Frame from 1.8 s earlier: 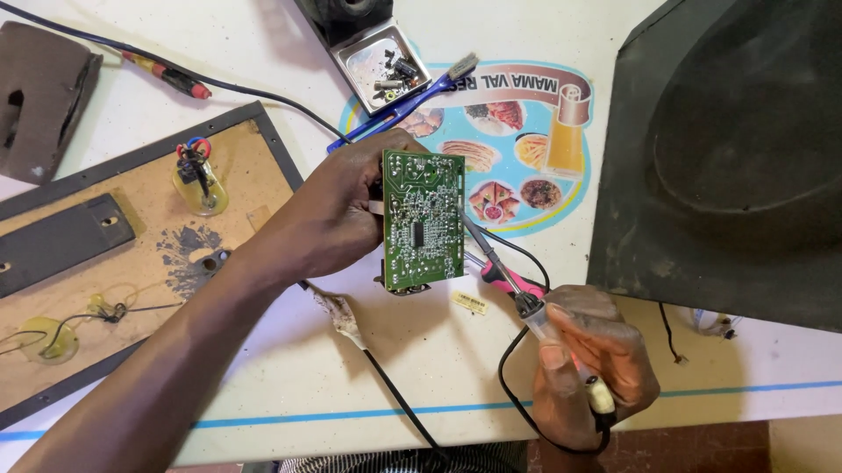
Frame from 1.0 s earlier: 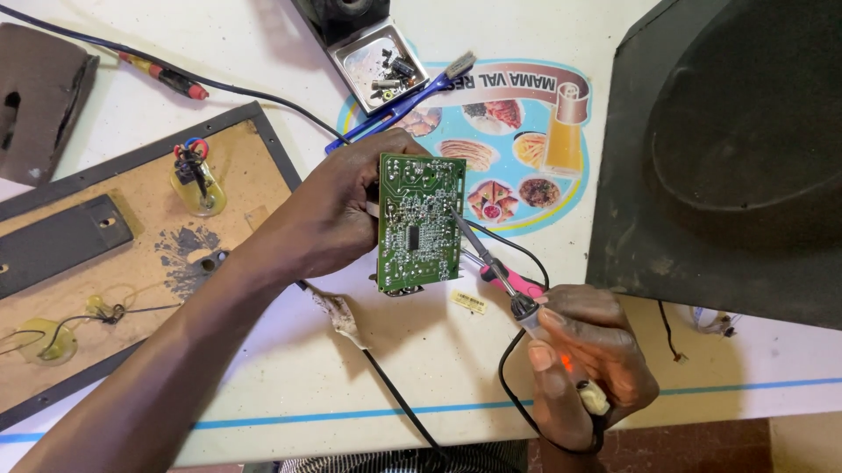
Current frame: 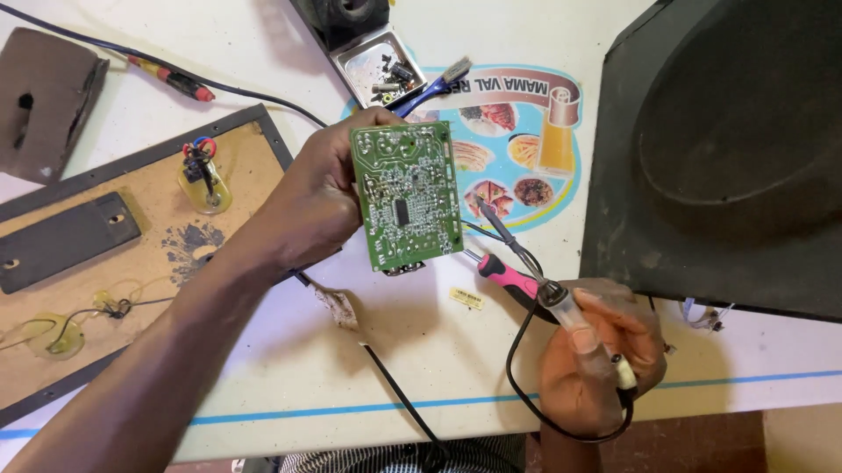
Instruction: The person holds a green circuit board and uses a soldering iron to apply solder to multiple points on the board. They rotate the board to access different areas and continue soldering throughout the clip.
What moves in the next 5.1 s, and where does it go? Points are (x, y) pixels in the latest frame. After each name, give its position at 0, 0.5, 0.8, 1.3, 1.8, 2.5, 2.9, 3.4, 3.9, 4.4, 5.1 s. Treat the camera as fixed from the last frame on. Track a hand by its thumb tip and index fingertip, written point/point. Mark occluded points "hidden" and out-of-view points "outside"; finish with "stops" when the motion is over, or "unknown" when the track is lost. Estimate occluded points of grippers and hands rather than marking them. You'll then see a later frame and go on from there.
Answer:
green circuit board: (407, 194) (420, 204) (412, 182) (377, 154) (373, 151) (420, 201) (480, 165) (409, 176) (403, 164) stops
soldering iron with clear handle: (558, 301) (634, 289) (584, 295) (528, 275) (525, 190) (501, 158) (573, 152) (559, 288) (505, 280) stops
pink and black screwdriver: (495, 268) (495, 268) (495, 268) (495, 268) (492, 206) hidden hidden (499, 218) stops
left hand: (407, 200)/(414, 174) (405, 235)/(412, 155) (404, 205)/(396, 149) (371, 142)/(360, 90) (349, 124)/(362, 103) (368, 220)/(387, 130) (437, 220)/(448, 171) (362, 181)/(380, 138) (364, 165)/(373, 138) (367, 169)/(374, 133) (378, 186)/(368, 115)
right hand: (586, 340)/(592, 301) (658, 333)/(662, 280) (623, 339)/(614, 292) (507, 321)/(518, 290) (506, 226)/(503, 194) (455, 240)/(513, 154) (540, 204)/(587, 157) (581, 319)/(583, 287) (531, 317)/(529, 274) (524, 313)/(521, 272) (519, 317)/(521, 278)

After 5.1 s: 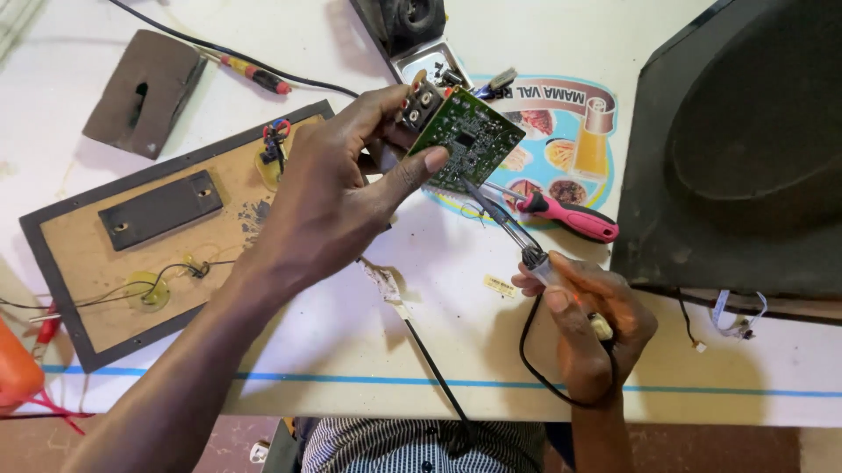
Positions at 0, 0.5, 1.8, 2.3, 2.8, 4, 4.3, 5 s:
green circuit board: (466, 139) (435, 176) (342, 210) (306, 171) (418, 128) (414, 126) (415, 132) (421, 179)
soldering iron with clear handle: (537, 261) (597, 281) (390, 100) (523, 104) (584, 197) (529, 208) (530, 209) (624, 195)
black-edged wooden speaker panel: (201, 234) (201, 234) (200, 236) (327, 197) (375, 189) stops
left hand: (444, 157)/(438, 98) (417, 215)/(407, 144) (293, 256)/(259, 191) (273, 213)/(241, 167) (389, 144)/(359, 86) (387, 142)/(359, 83) (388, 147)/(358, 86) (399, 219)/(344, 154)
right hand: (555, 292)/(557, 258) (620, 327)/(622, 285) (374, 235)/(372, 230) (455, 173)/(485, 133) (631, 232)/(607, 208) (561, 231)/(551, 205) (559, 233)/(552, 209) (668, 221)/(652, 188)

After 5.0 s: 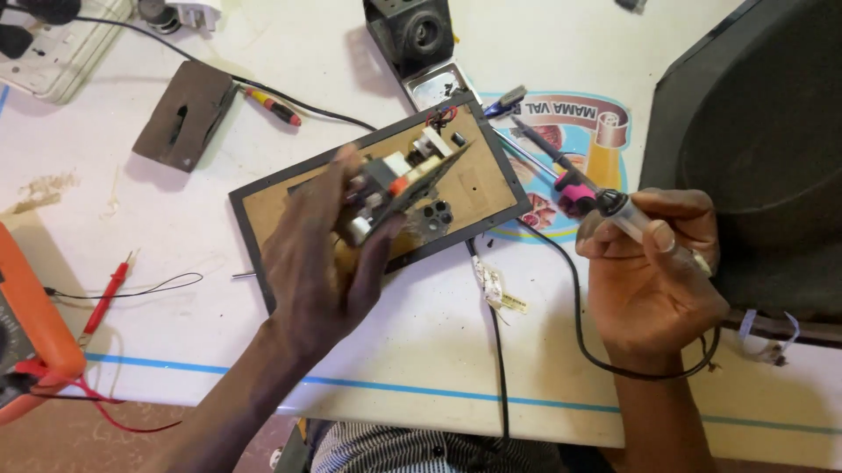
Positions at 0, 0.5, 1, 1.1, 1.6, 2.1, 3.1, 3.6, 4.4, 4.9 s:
green circuit board: (408, 184) (368, 148) (366, 151) (368, 151) (362, 151) (369, 168) (385, 246) (384, 227) (466, 148) (456, 143)
soldering iron with clear handle: (613, 205) (547, 225) (510, 228) (507, 228) (500, 231) (507, 245) (530, 188) (436, 138) (554, 263) (541, 255)
black-edged wooden speaker panel: (382, 201) (382, 201) (382, 201) (382, 201) (382, 201) (382, 201) (371, 195) (271, 218) stops
left hand: (387, 222)/(335, 159) (341, 167)/(327, 127) (333, 172)/(309, 124) (334, 172)/(312, 126) (327, 174)/(307, 126) (337, 196)/(312, 145) (354, 277)/(320, 224) (346, 270)/(311, 216) (440, 159)/(422, 131) (430, 153)/(415, 131)
right hand: (656, 231)/(642, 198) (588, 245)/(573, 223) (551, 247)/(532, 224) (550, 246)/(531, 225) (535, 258)/(525, 230) (540, 274)/(534, 245) (493, 245)/(517, 185) (466, 231)/(456, 200) (580, 290)/(576, 263) (565, 288)/(563, 258)

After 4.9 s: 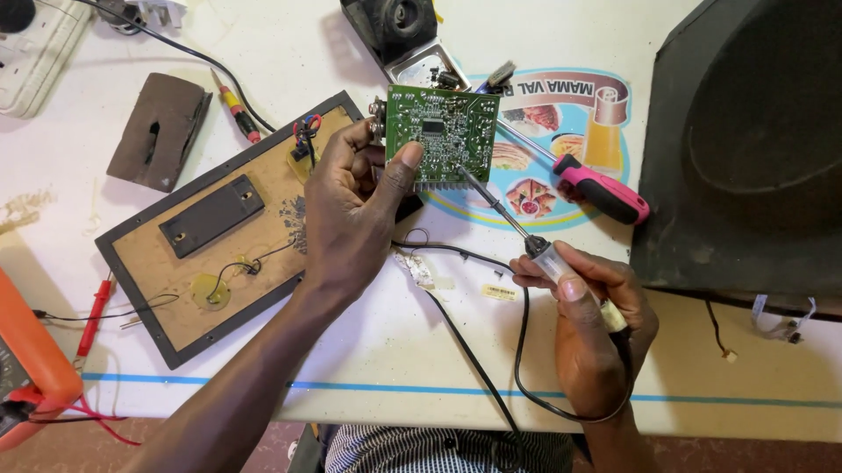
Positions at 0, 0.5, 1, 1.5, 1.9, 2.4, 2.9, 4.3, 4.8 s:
green circuit board: (441, 137) (435, 136) (432, 134) (448, 119) (478, 127) (437, 116) (447, 123) stops
soldering iron with clear handle: (539, 250) (526, 252) (519, 253) (534, 268) (654, 270) (572, 260) (564, 267) (549, 266) (549, 265)
left hand: (413, 151)/(397, 126) (405, 148)/(395, 133) (403, 146)/(394, 128) (422, 156)/(367, 98) (452, 176)/(410, 113) (408, 140)/(398, 124) (413, 145)/(397, 153) (414, 146)/(391, 160) (415, 146)/(393, 162)
right hand: (566, 284)/(563, 251) (542, 291)/(545, 256) (531, 295)/(538, 260) (542, 317)/(558, 282) (672, 328)/(681, 285) (590, 312)/(603, 271) (590, 321)/(598, 279) (565, 314)/(580, 277) (566, 314)/(580, 274)

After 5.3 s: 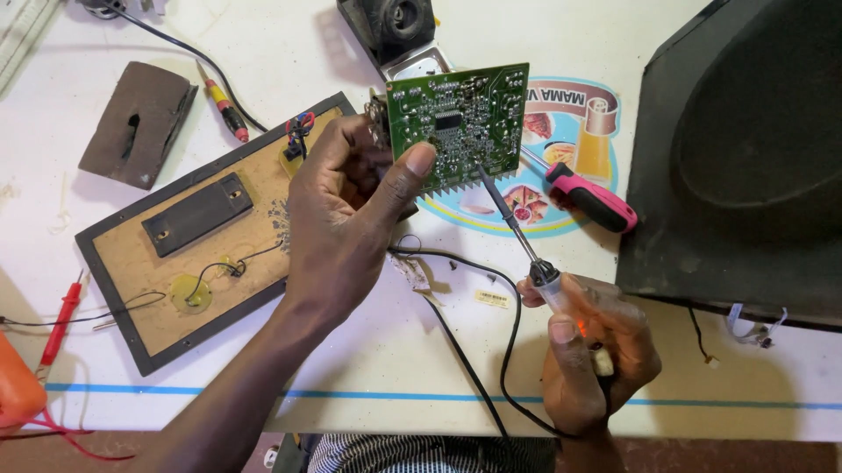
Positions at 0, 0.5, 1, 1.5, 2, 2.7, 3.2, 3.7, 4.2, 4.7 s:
green circuit board: (458, 127) (483, 145) (442, 123) (451, 135) (464, 140) (467, 141) (466, 140) (471, 158) (449, 128) (462, 136)
soldering iron with clear handle: (545, 276) (645, 293) (585, 251) (618, 283) (577, 290) (571, 285) (572, 282) (643, 272) (603, 285) (572, 274)
left hand: (424, 153)/(397, 161) (448, 194)/(400, 122) (404, 148)/(379, 169) (410, 156)/(397, 156) (419, 166)/(407, 134) (426, 172)/(405, 139) (426, 173)/(403, 136) (443, 197)/(409, 130) (417, 155)/(399, 152) (427, 165)/(402, 154)
right hand: (558, 325)/(574, 287) (669, 342)/(674, 299) (613, 293)/(617, 254) (640, 328)/(651, 285) (598, 337)/(608, 294) (592, 331)/(603, 289) (596, 327)/(601, 285) (672, 317)/(659, 277) (633, 335)/(636, 288) (596, 324)/(599, 278)

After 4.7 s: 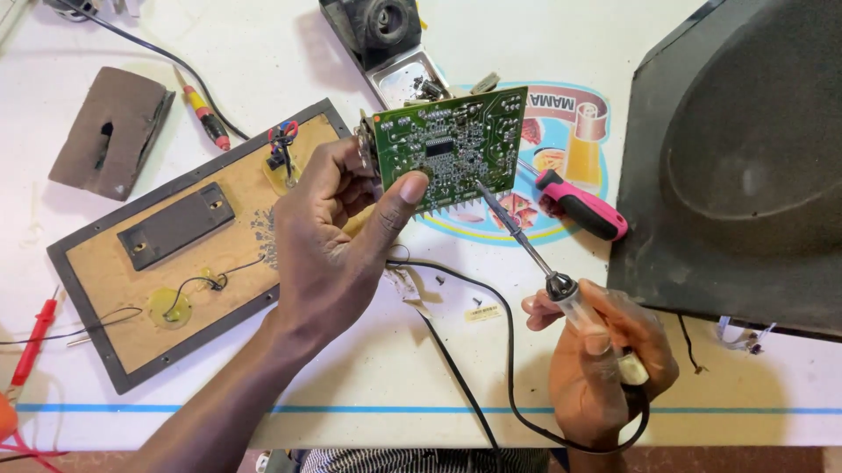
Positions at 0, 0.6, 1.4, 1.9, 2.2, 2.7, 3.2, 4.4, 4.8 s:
soldering iron with clear handle: (563, 288) (567, 287) (569, 283) (571, 282) (574, 281) (577, 293) (605, 278) (569, 288) (567, 289)
left hand: (413, 181)/(388, 167) (420, 190)/(391, 150) (421, 192)/(391, 152) (427, 194)/(388, 152) (431, 203)/(387, 161) (438, 231)/(375, 175) (418, 181)/(390, 164) (413, 181)/(401, 174) (414, 182)/(399, 175)
right hand: (588, 340)/(591, 291) (600, 335)/(593, 287) (609, 319)/(595, 282) (610, 317)/(594, 280) (614, 313)/(594, 277) (619, 332)/(594, 289) (633, 324)/(629, 278) (598, 333)/(595, 288) (592, 334)/(592, 291)

